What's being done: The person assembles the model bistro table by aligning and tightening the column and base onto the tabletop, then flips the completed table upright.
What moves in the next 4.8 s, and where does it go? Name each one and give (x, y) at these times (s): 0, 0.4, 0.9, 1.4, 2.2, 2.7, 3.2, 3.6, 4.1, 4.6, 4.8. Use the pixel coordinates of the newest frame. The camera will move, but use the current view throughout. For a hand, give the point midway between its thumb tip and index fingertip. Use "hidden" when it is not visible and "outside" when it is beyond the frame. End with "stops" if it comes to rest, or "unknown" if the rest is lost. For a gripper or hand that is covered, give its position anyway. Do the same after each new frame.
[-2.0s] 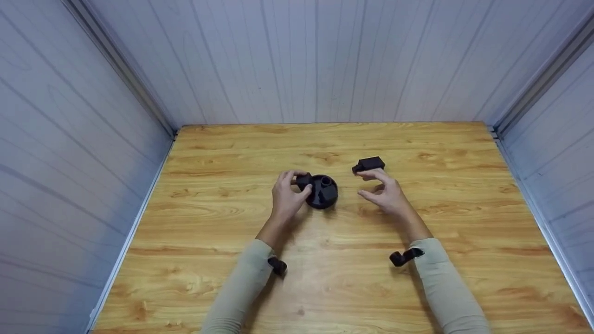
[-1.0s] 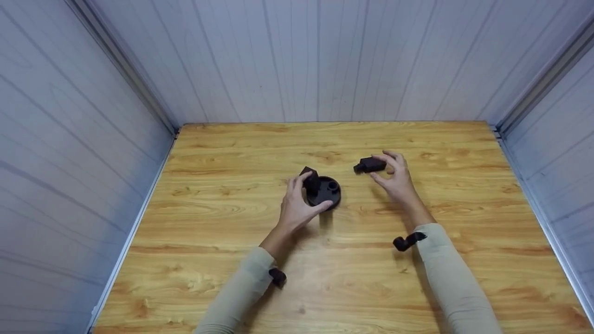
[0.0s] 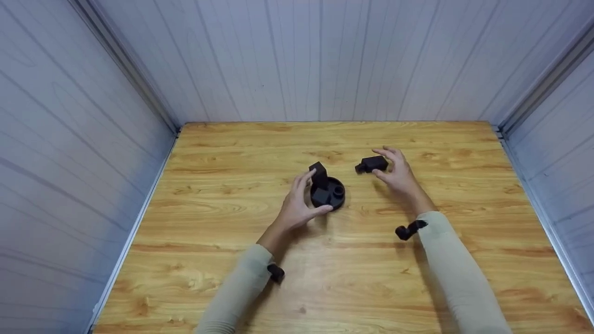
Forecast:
black leg with threaded tip: (373, 164) (373, 165) (372, 165) (375, 163) (368, 171) (363, 177) (364, 180) (353, 184) (347, 190) stops
right hand: (370, 158) (373, 161) (374, 163) (377, 160) (370, 169) (363, 175) (359, 175) (347, 179) (338, 187) stops

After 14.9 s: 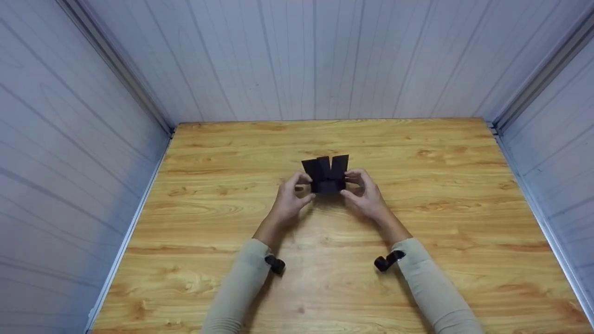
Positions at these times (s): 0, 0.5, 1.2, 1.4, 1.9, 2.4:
black round tabletop with attached legs: (328, 186) (329, 181) (335, 175) stops
left hand: (310, 186) (312, 183) (318, 176) stops
right hand: (341, 182) (343, 183) (347, 166) (344, 167) stops

